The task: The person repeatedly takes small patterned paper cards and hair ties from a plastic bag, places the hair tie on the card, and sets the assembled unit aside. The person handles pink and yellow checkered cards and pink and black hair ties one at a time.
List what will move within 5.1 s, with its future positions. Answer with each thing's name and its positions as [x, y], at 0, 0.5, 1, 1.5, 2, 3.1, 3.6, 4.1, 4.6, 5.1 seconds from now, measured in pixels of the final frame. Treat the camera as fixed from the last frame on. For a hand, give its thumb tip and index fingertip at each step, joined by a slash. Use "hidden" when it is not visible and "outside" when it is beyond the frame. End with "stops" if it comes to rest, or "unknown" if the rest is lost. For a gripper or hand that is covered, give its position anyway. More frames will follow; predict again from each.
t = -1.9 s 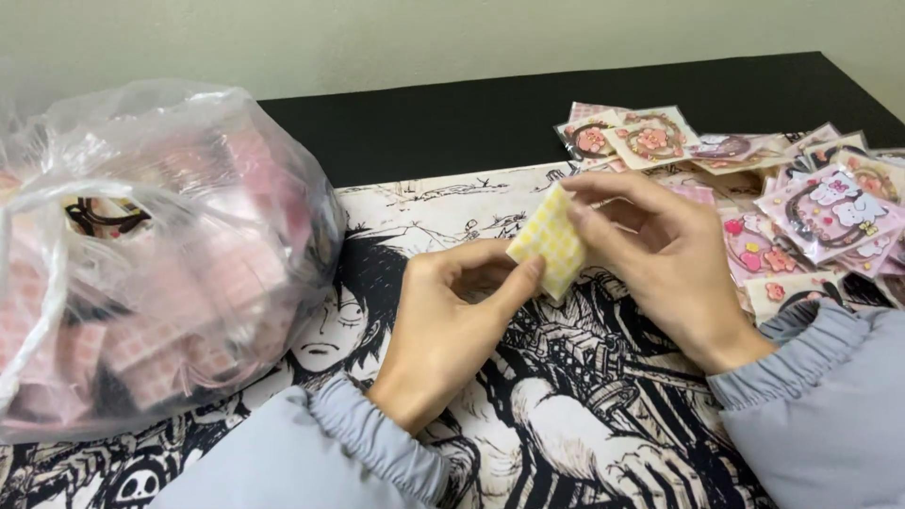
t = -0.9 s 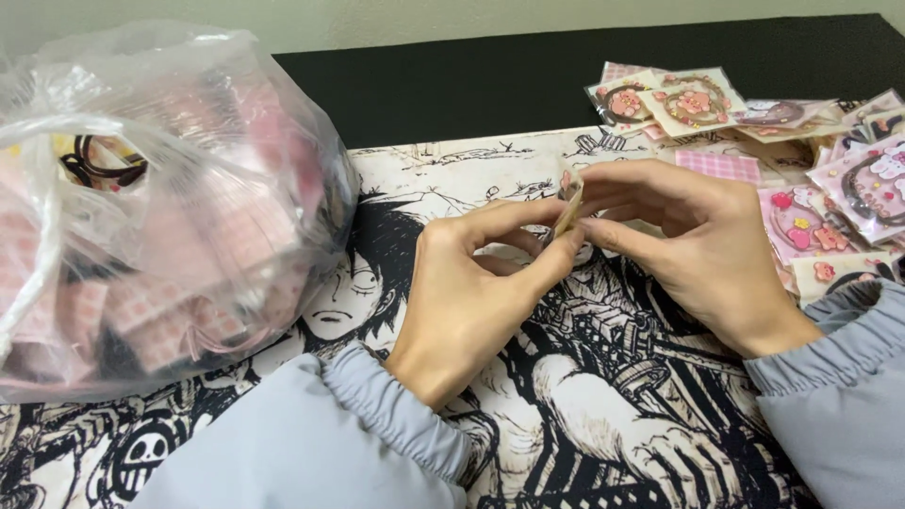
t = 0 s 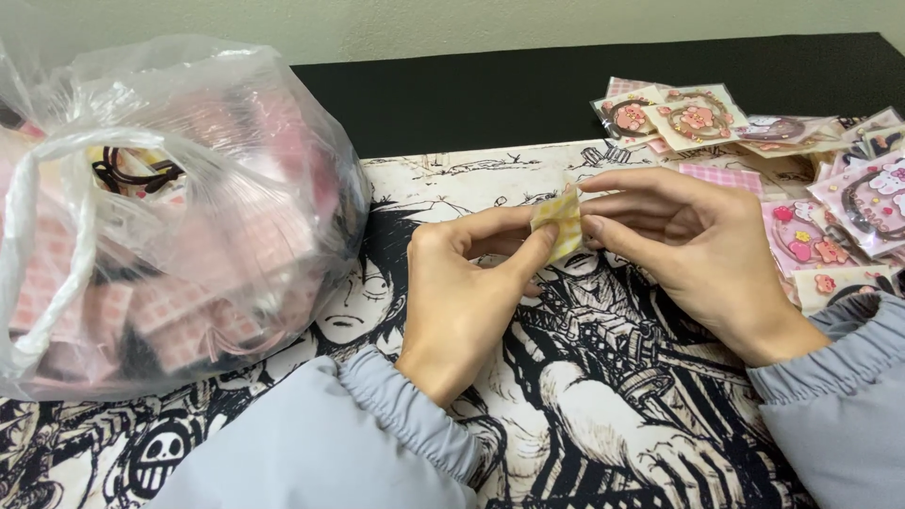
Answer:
yellow checkered card packet: [559, 223] [552, 217] [555, 203] [553, 217] [564, 214] [564, 250] [557, 300] [540, 273] [565, 268] [577, 275]
black hair tie: hidden hidden hidden hidden [641, 247] hidden hidden hidden [659, 280] [693, 241]
left hand: [555, 231]/[558, 215] [541, 222]/[537, 206] [539, 220]/[529, 209] [536, 228]/[507, 189] [549, 225]/[494, 153] [559, 215]/[553, 193] [584, 239]/[580, 234] [544, 211]/[544, 188] [566, 237]/[566, 216] [579, 248]/[583, 222]
right hand: [589, 235]/[580, 178] [616, 209]/[617, 178] [627, 201]/[596, 178] [629, 198]/[610, 203] [628, 195]/[606, 200] [586, 236]/[586, 273] [572, 273]/[578, 303] [569, 266]/[583, 311] [604, 222]/[591, 250] [659, 151]/[669, 225]

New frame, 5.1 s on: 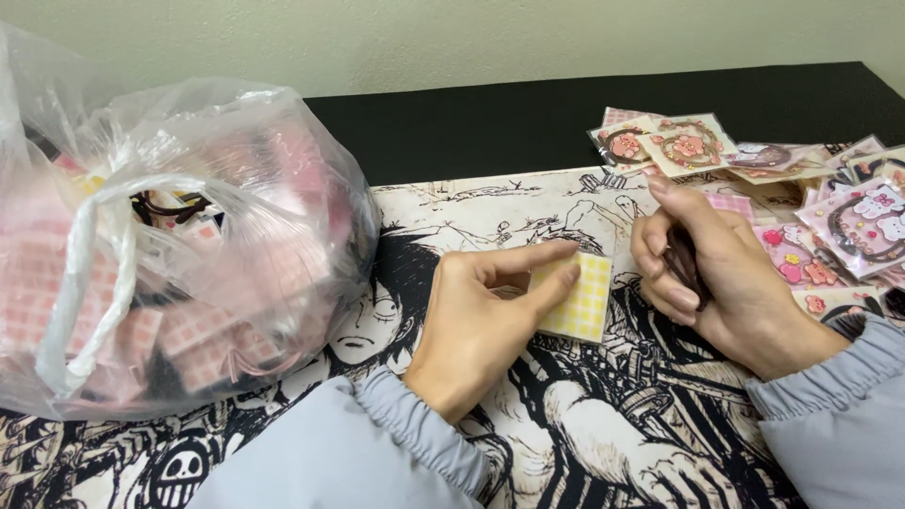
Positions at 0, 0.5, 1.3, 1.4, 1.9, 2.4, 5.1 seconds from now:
yellow checkered card packet: [574, 296] [582, 348] [516, 277] [518, 275] [536, 270] [583, 200] [49, 185]
black hair tie: [684, 263] [634, 259] [546, 209] [548, 210] [558, 211] [617, 177] [49, 297]
left hand: [576, 270]/[579, 245] [616, 304]/[606, 292] [519, 229]/[520, 225] [519, 229]/[522, 225] [535, 236]/[543, 229] outside unknown
right hand: [649, 178]/[661, 247] [613, 238]/[586, 197] [584, 269]/[595, 243] [579, 277]/[569, 253] [594, 256]/[560, 225] [607, 156]/[585, 136] unknown

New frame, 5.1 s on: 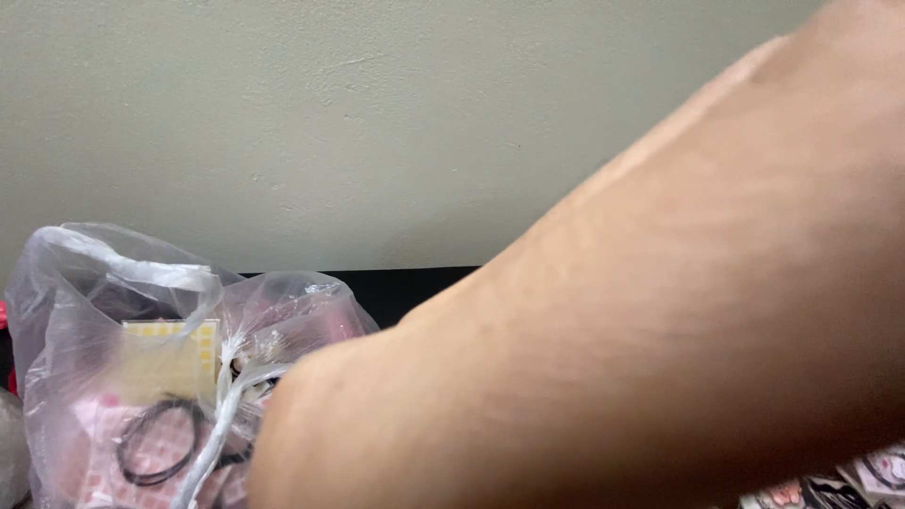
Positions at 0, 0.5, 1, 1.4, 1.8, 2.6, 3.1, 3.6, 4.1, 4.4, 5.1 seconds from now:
yellow checkered card packet: hidden hidden hidden hidden [567, 365] [518, 368] [520, 369] [513, 368] [524, 373] stops
pink checkered card packet: hidden hidden [675, 379] [493, 360] stops

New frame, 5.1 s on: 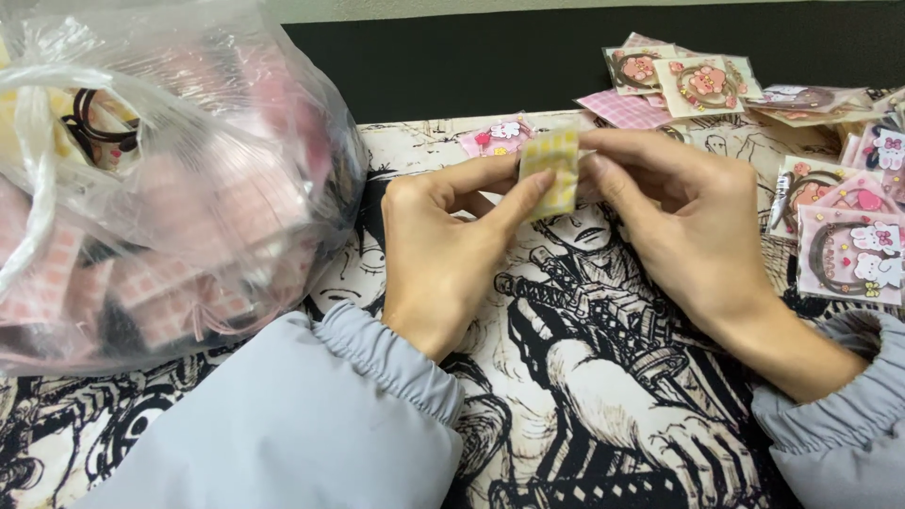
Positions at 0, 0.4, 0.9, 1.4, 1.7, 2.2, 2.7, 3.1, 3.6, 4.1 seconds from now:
yellow checkered card packet: [550, 173] [546, 158] [555, 162] [543, 160] [543, 176] [545, 184] [518, 237] [502, 222] [546, 257] [543, 262]
black hair tie: hidden hidden hidden [626, 212] [606, 242] [620, 227] [609, 255] [610, 232] [637, 181] [605, 196]
left hand: [548, 175]/[533, 157] [523, 155]/[516, 145] [532, 166]/[520, 158] [523, 165]/[494, 128] [526, 162]/[496, 130] [534, 168]/[503, 115] [556, 184]/[544, 133] [523, 165]/[517, 146] [597, 191]/[591, 191] [581, 210]/[561, 196]
right hand: [589, 169]/[578, 134] [624, 157]/[620, 144] [607, 163]/[574, 177] [628, 150]/[635, 141] [595, 166]/[575, 165] [578, 176]/[572, 197] [547, 227]/[537, 232] [562, 211]/[565, 191] [593, 172]/[583, 146] [584, 178]/[580, 148]

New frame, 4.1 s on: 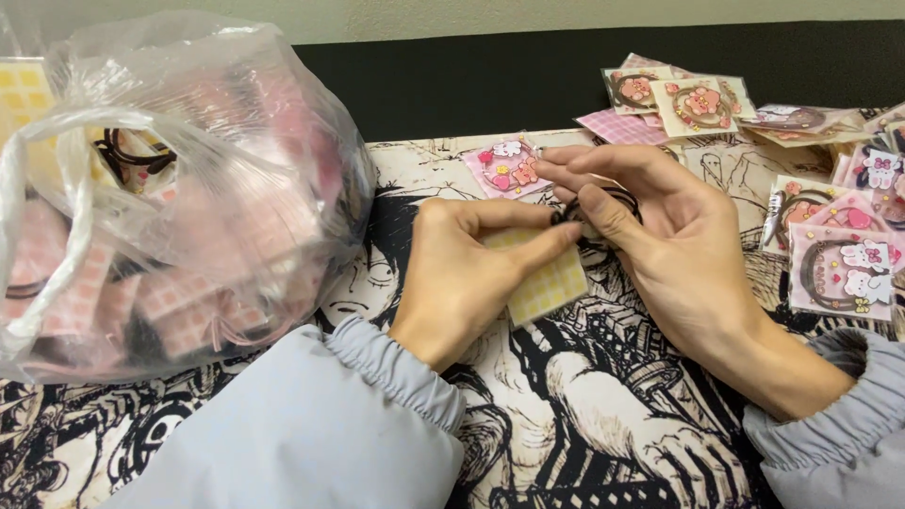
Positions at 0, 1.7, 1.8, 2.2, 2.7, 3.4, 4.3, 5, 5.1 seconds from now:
yellow checkered card packet: [542, 274] [570, 115] [499, 57] outside [3, 150] stops
black hair tie: [601, 212] [588, 84] outside outside outside outside hidden hidden hidden
pink checkered card packet: [508, 167] hidden hidden hidden hidden hidden [511, 207] [546, 198] [553, 197]
translucent plastic bag of cards: [180, 202] [180, 202] [164, 165] [179, 157] [191, 172] [171, 208] stops
left hand: [576, 226]/[558, 212] outside outside outside unknown
right hand: [578, 197]/[574, 168] [639, 51]/[591, 85] outside/[527, 16] outside outside [637, 210]/[641, 149] [581, 269]/[555, 209] [595, 249]/[566, 198] [596, 251]/[571, 194]

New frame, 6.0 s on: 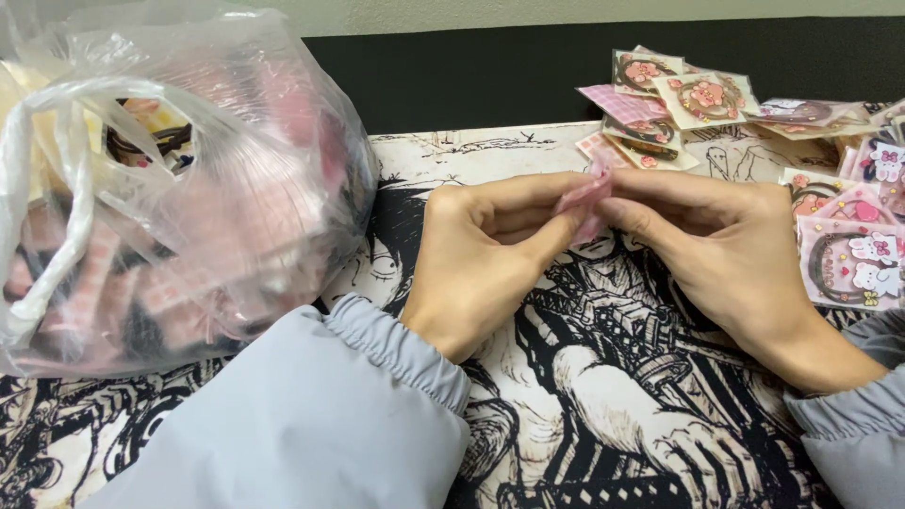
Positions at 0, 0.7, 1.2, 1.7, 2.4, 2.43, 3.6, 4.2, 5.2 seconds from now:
pink checkered card packet: [587, 198] [575, 186] [570, 195] [559, 189] [588, 207] [589, 207] [551, 217] [552, 221] [574, 293]
pink hair tie: hidden [637, 184] [644, 178] [651, 172] [686, 224] [688, 224] [703, 217] [670, 241] [690, 224]
left hand: [598, 218]/[602, 179] [556, 193]/[539, 165] [550, 201]/[533, 165] [538, 188]/[513, 150] [572, 205]/[528, 123] [573, 204]/[529, 124] [560, 202]/[545, 148] [574, 225]/[558, 147] [593, 218]/[597, 218]
right hand: [611, 211]/[604, 171] [663, 175]/[672, 155] [630, 187]/[594, 181] [682, 151]/[673, 160] [620, 192]/[611, 236] [617, 191]/[615, 239] [622, 218]/[616, 192] [607, 235]/[586, 211] [605, 229]/[592, 195]

